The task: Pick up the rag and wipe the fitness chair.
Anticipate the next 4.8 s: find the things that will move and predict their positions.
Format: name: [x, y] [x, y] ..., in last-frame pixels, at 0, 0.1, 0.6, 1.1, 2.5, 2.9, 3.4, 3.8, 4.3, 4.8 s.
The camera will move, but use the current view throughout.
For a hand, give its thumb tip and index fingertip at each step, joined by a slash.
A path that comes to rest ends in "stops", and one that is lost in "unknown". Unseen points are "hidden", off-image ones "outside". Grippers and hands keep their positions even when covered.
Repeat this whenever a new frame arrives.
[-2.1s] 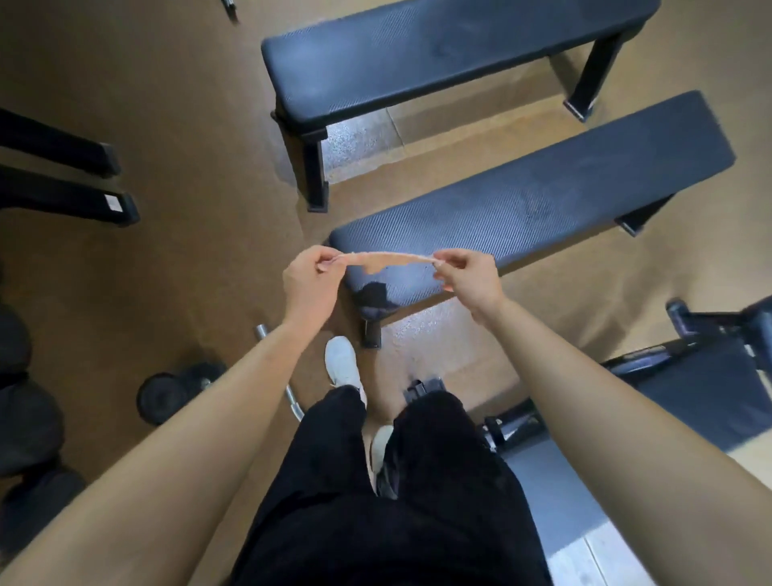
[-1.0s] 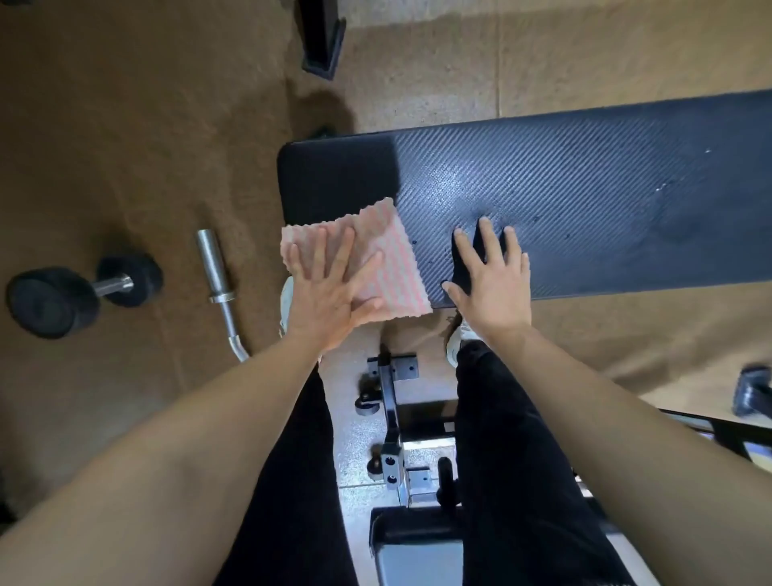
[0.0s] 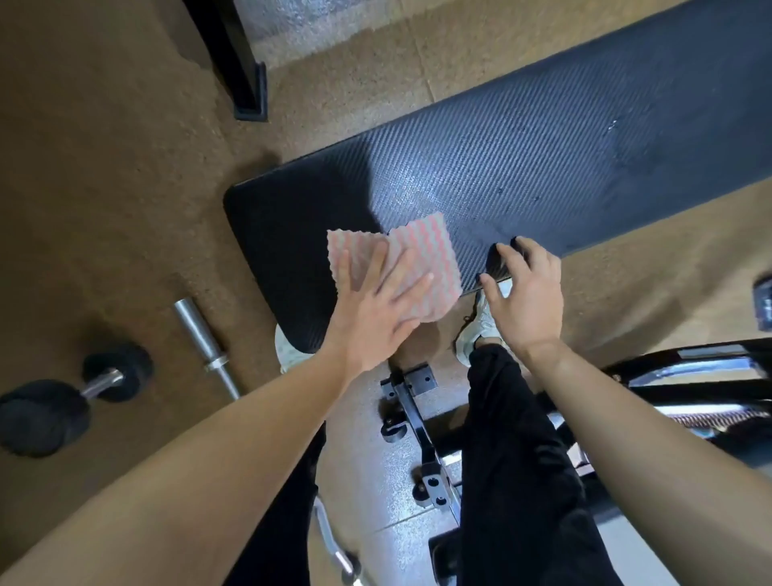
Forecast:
pink and white striped rag: [393, 273] [395, 269] [416, 165] [481, 229] [610, 105] [637, 107] [667, 133] [707, 62] [720, 143] outside
left hand: [418, 320]/[424, 267] [429, 308]/[430, 253] [460, 179]/[431, 104] [508, 289]/[534, 241] [638, 136]/[655, 80] [674, 136]/[681, 74] [689, 172]/[715, 123] [750, 79]/[749, 21] [737, 192]/[769, 150] outside
right hand: [487, 274]/[504, 246] [502, 272]/[522, 243] [511, 268]/[544, 236] [576, 253]/[594, 232] [677, 195]/[721, 165] [684, 197]/[718, 167] [763, 176]/outside [755, 169]/outside outside outside

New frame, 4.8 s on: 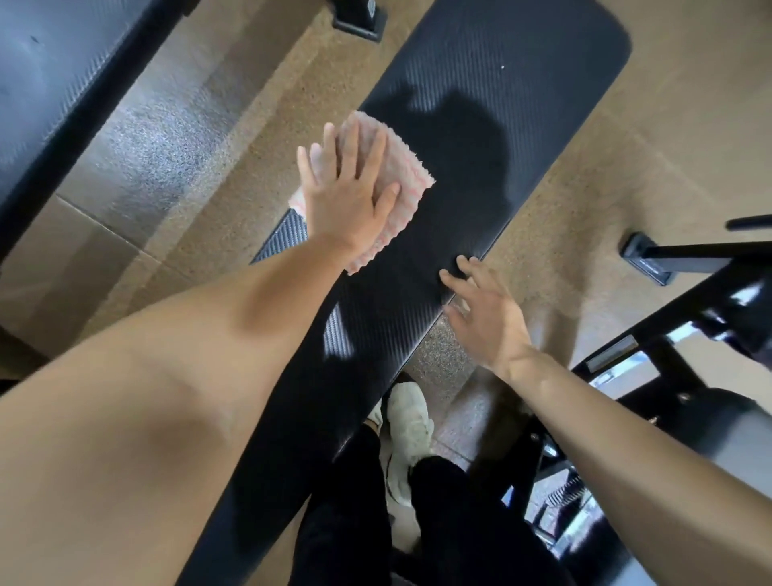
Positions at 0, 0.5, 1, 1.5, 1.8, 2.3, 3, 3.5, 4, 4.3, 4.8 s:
pink and white striped rag: [365, 190] [420, 245] [420, 118] [485, 153] [482, 167] [475, 52] [529, 61] [554, 22] [609, 40] [586, 46] outside
left hand: [391, 180]/[373, 134] [465, 285]/[466, 227] [459, 117]/[435, 64] [541, 171]/[513, 124] [530, 193]/[521, 145] [513, 43]/outside [570, 79]/[564, 38] [620, 14]/outside [581, 21]/outside [528, 63]/[498, 33] [525, 81]/[494, 36]
right hand: [451, 305]/[444, 274] [531, 196]/[556, 154] [527, 178]/[554, 137] [571, 163]/[557, 134] [592, 102]/[607, 55] [584, 103]/[602, 49] [610, 87]/[602, 58] [651, 70]/[655, 47] [630, 45]/[643, 13] [576, 35]/[604, 5] outside

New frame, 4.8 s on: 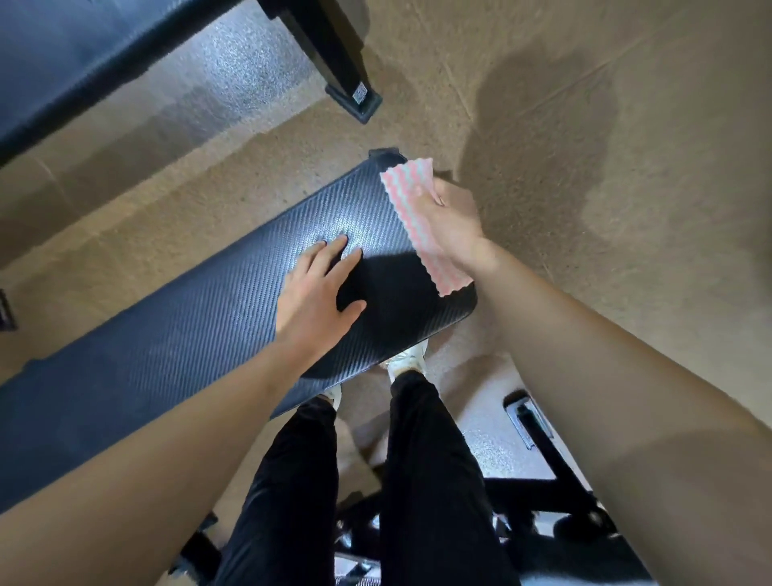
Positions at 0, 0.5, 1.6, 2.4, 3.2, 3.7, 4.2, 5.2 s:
pink and white striped rag: [425, 226] [352, 192] [303, 192] [268, 216] [165, 273] [101, 315] [43, 353] outside
left hand: [361, 301]/[353, 249] [343, 297]/[339, 255] [280, 333]/[240, 290] [243, 342]/[223, 305] [132, 402]/[97, 383] [103, 431]/[57, 414] [83, 447]/[49, 420] outside
right hand: [409, 187]/[409, 197] [335, 173]/[351, 193] [327, 199]/[311, 185] [268, 219]/[282, 216] [147, 267]/[162, 278] [48, 308]/[109, 321] outside/[58, 354] outside

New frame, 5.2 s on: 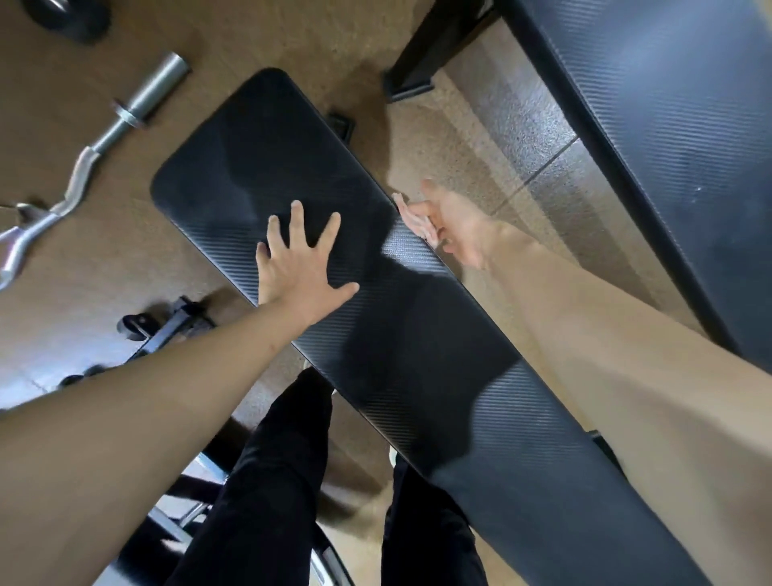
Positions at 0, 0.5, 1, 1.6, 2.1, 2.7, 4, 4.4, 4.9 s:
pink and white striped rag: [416, 221] [346, 136] [271, 66] [203, 73] [181, 93] [186, 116] [196, 274] [265, 345] [349, 424]
left hand: [360, 283]/[332, 209] [283, 237]/[241, 167] [256, 233]/[214, 158] [203, 103]/[186, 84] [181, 85]/[191, 91] [187, 122]/[205, 117] [191, 262]/[213, 263] [271, 340]/[255, 357] [347, 415]/[342, 427]
right hand: [425, 181]/[412, 220] [343, 72]/[336, 134] [259, 6]/[265, 68] outside/[195, 71] [228, 87]/[230, 69] [257, 198]/[230, 138] [297, 290]/[267, 242] [361, 351]/[343, 302] [420, 389]/[423, 344]

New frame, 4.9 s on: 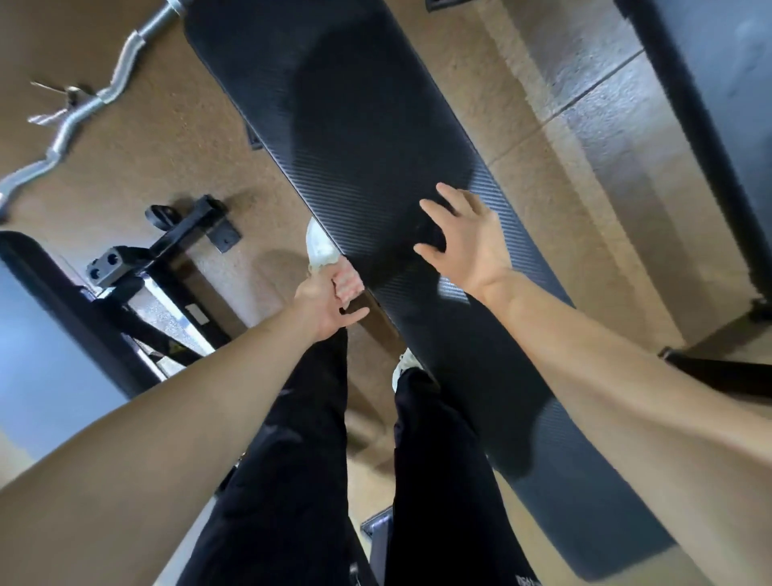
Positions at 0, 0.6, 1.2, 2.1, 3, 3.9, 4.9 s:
pink and white striped rag: [346, 280] [392, 343] [450, 426] [516, 523] [570, 577] outside outside
left hand: [346, 275]/[339, 278] [390, 338]/[387, 349] [453, 420]/[454, 433] [511, 515]/[509, 518] [526, 516]/[528, 477] outside outside
right hand: [420, 245]/[429, 202] [463, 350]/[478, 301] [537, 474]/[580, 466] [531, 524]/[519, 510] [593, 583]/[577, 562] outside outside

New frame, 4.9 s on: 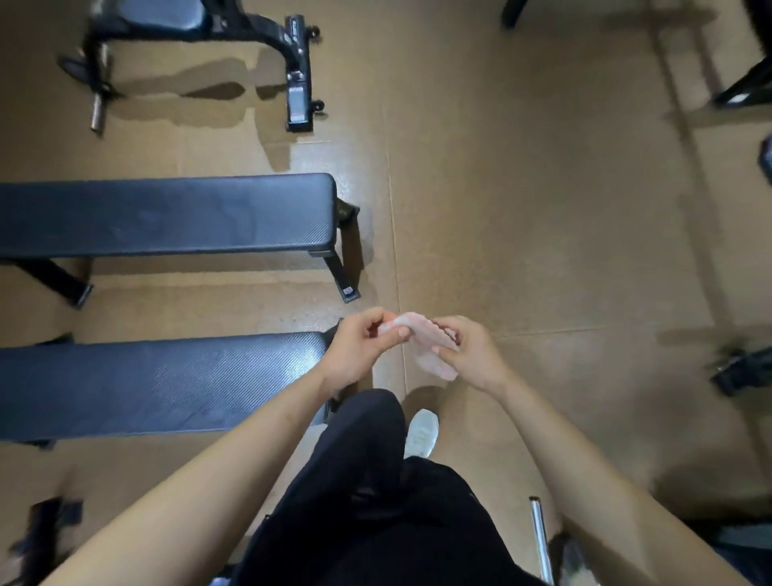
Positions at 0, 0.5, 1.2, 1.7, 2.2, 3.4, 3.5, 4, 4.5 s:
pink and white striped rag: [426, 340] [365, 224] [259, 161] [300, 191] [308, 200] [290, 220] [289, 210] [285, 199] [250, 228]
left hand: [408, 331]/[401, 337] [323, 222]/[324, 228] [264, 184]/[264, 184] [315, 190]/[311, 199] [311, 179]/[296, 198] [282, 204]/[270, 220] [283, 190]/[270, 206] [279, 180]/[265, 195] [235, 218]/[227, 236]
right hand: [437, 353]/[428, 333] [400, 220]/[396, 223] [291, 129]/[284, 135] [318, 156]/[311, 167] [276, 174]/[260, 186] [275, 177]/[256, 193] [267, 175]/[254, 189] [236, 179]/[210, 186] [237, 179]/[212, 189]

